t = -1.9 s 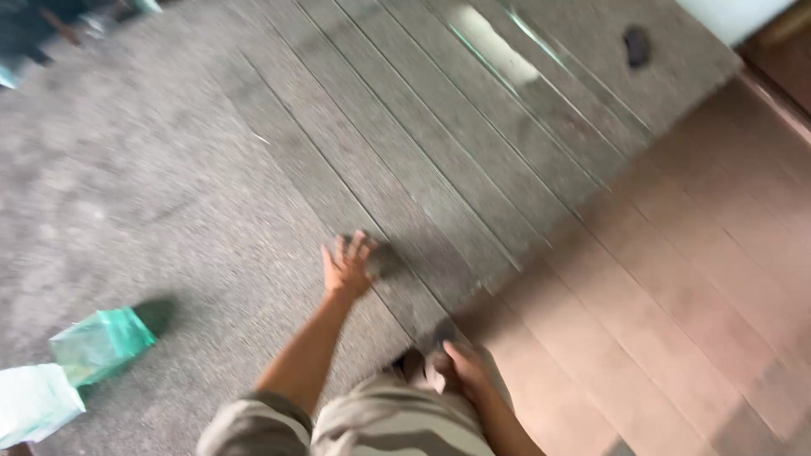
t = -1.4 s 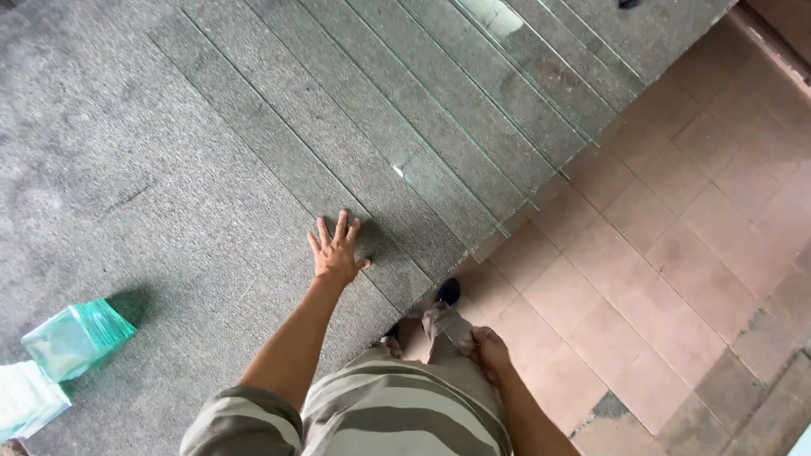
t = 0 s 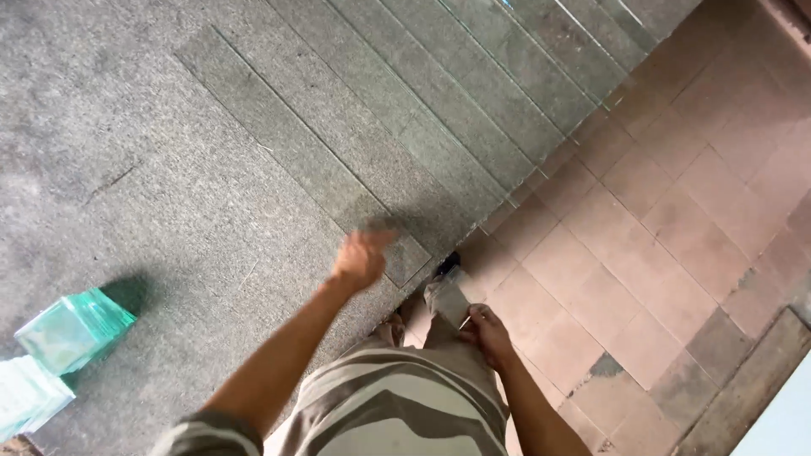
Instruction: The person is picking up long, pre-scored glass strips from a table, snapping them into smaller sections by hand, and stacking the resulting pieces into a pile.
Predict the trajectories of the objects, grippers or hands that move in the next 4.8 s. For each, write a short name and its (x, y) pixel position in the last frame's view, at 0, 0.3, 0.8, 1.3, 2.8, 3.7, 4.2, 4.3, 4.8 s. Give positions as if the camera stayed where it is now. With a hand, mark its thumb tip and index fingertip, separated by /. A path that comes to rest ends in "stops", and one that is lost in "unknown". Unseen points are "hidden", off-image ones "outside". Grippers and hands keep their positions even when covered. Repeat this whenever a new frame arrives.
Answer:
long clear glass strip: (304, 158) (305, 158) (316, 179) (315, 187) (344, 220) (338, 221) (345, 227) (346, 228) (358, 243)
small stack of square glass pieces: (451, 301) (444, 287) (430, 291) (436, 303) (426, 304) (441, 299) (421, 299) stops
left hand: (366, 260)/(386, 236) (361, 227)/(342, 181) (379, 260)/(365, 215) (380, 269)/(378, 231) (382, 282)/(375, 239) (368, 284)/(383, 255) (325, 201)/(287, 151) (324, 205)/(283, 152) (348, 238)/(316, 190)
right hand: (470, 309)/(467, 312) (452, 296)/(450, 294) (435, 301)/(442, 297) (449, 312)/(455, 305) (439, 307)/(446, 303) (442, 306)/(457, 304) (433, 306)/(425, 303) (431, 301)/(426, 301) (427, 300)/(448, 300)

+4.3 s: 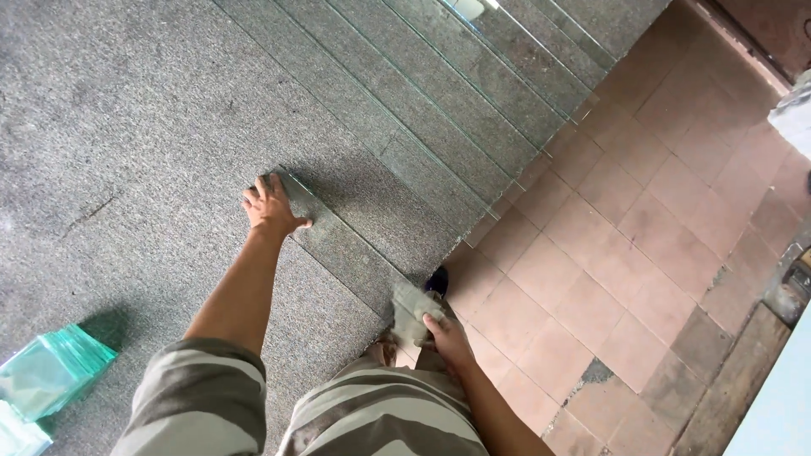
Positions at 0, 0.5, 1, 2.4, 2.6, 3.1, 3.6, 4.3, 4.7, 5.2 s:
long clear glass strip: (336, 247) (349, 261) (361, 269) (381, 280) (383, 285) hidden hidden hidden hidden hidden
small stack of square glass pieces: (416, 313) (417, 317) (421, 312) (417, 309) (423, 316) (387, 291) (378, 283) (352, 271) (361, 270) (379, 280)
left hand: (313, 225)/(271, 175) (339, 256)/(305, 210) (363, 272)/(327, 228) (372, 305)/(374, 269) (373, 300)/(376, 271) (361, 305)/(361, 303) (377, 286)/(379, 287) (350, 285)/(328, 273) (364, 301)/(333, 256) (401, 312)/(350, 258)
right hand: (424, 315)/(419, 315) (420, 313)/(440, 313) (421, 309)/(436, 310) (422, 312)/(438, 314) (427, 311)/(449, 312) (397, 271)/(401, 261) (386, 270)/(392, 265) (367, 280)/(366, 255) (366, 284)/(368, 255) (382, 279)/(385, 254)

